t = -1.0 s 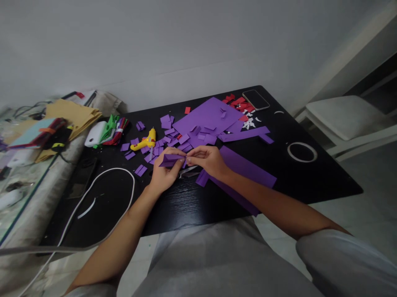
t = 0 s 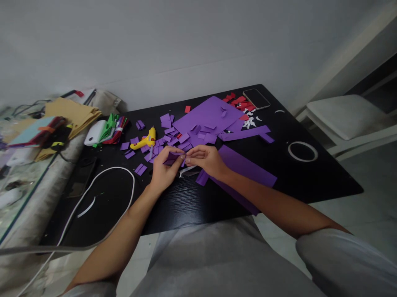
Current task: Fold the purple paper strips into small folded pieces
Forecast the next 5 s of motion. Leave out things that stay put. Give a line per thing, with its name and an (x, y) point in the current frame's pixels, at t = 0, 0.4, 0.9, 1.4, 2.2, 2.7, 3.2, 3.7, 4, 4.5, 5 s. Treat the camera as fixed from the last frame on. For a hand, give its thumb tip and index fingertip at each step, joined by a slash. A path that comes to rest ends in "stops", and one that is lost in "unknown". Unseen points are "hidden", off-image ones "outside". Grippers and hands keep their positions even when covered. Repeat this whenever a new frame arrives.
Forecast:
creased purple paper strips: (174, 158) (175, 158) (186, 156) (193, 167) (194, 170) (192, 169) (191, 168) (195, 174) (195, 173) stops
left hand: (184, 156)/(183, 153) (185, 156)/(184, 154) (193, 173)/(192, 149) (186, 163)/(188, 150) (185, 167)/(187, 163) (184, 164)/(185, 159) (185, 164)/(185, 158) (186, 165)/(187, 162) (188, 168)/(188, 163) stops
right hand: (184, 161)/(187, 156) (184, 163)/(187, 156) (194, 150)/(193, 146) (189, 155)/(189, 147) (187, 160)/(190, 151) (187, 161)/(189, 152) (187, 160)/(190, 153) (189, 164)/(187, 157) (188, 165)/(188, 156) (189, 166)/(187, 155) (190, 163)/(188, 154)

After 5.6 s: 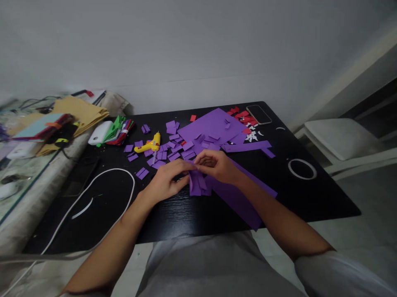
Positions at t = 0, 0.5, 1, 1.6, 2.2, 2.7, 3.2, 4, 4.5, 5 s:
creased purple paper strips: (197, 181) (195, 184) (196, 181) (193, 179) (193, 173) (194, 177) (194, 182) (194, 180) (197, 186) (197, 188)
left hand: (187, 176)/(196, 171) (185, 177)/(189, 177) (185, 178)/(188, 177) (184, 178)/(188, 174) (182, 172)/(187, 173) (187, 167)/(186, 167) (184, 172)/(184, 174) (187, 177)/(186, 174) stops
right hand: (195, 168)/(195, 164) (200, 182)/(192, 181) (195, 183)/(200, 175) (196, 180)/(199, 179) (197, 174)/(193, 171) (202, 175)/(193, 175) (200, 185)/(191, 181) (195, 181)/(188, 177) (192, 169)/(189, 167) (189, 175)/(190, 171)

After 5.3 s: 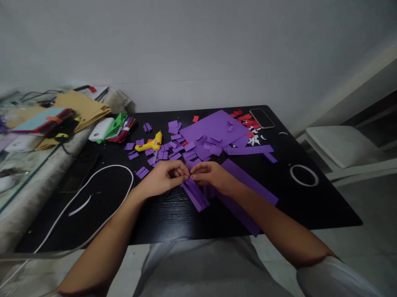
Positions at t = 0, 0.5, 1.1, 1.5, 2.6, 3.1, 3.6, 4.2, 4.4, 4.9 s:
creased purple paper strips: (195, 192) (193, 186) (190, 180) (191, 182) (194, 181) (194, 182) (192, 182) (191, 187) stops
right hand: (190, 178)/(191, 173) (192, 171)/(193, 168) (191, 170)/(189, 167) (190, 169)/(191, 169) (189, 169)/(189, 171) (189, 170)/(190, 169) (190, 170)/(191, 170) (195, 179)/(186, 177) (196, 178)/(189, 177) (193, 181)/(191, 178)

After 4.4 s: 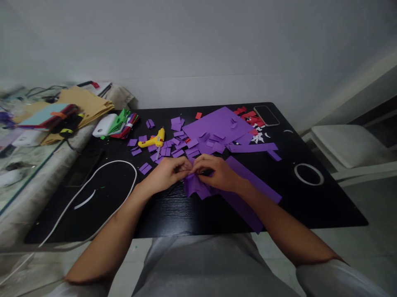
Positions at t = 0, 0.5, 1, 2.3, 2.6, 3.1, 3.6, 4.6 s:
left hand: (192, 173)/(192, 172) (190, 177)/(191, 172) (191, 176)/(191, 175) (189, 169)/(187, 170) (190, 170)/(189, 170) (189, 168)/(189, 168) (190, 172)/(190, 169) (182, 177)/(189, 174)

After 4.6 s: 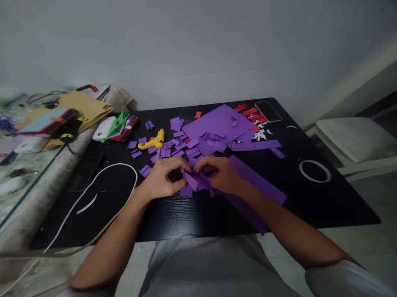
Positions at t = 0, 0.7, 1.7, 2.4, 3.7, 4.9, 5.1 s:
creased purple paper strips: (195, 181) (193, 188) (195, 188) (193, 192) (192, 188) (195, 162) (192, 163)
left hand: (183, 178)/(190, 175) (189, 181)/(188, 175) (186, 183)/(187, 183) (193, 183)/(192, 184) (185, 177)/(188, 179) (193, 170)/(188, 162) (189, 164)/(191, 159)
right hand: (195, 177)/(197, 173) (196, 182)/(194, 179) (193, 184)/(193, 176) (194, 186)/(192, 180) (193, 185)/(193, 178) (194, 169)/(199, 162) (196, 165)/(199, 158)

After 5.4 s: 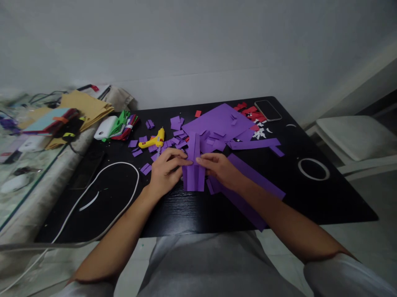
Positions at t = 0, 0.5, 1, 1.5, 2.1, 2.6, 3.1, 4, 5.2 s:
left hand: (186, 163)/(191, 165) (195, 161)/(191, 166) (196, 163)/(190, 165) (198, 165)/(189, 166) (194, 161)/(189, 163) (195, 162)/(190, 165) (195, 163)/(191, 166) (194, 160)/(189, 163) (194, 159)/(189, 164)
right hand: (197, 157)/(195, 164) (194, 163)/(197, 166) (193, 166)/(199, 168) (193, 165)/(205, 170) (193, 165)/(199, 170) (194, 164)/(199, 163) (194, 162)/(198, 166) (195, 162)/(198, 163) (196, 160)/(199, 162)

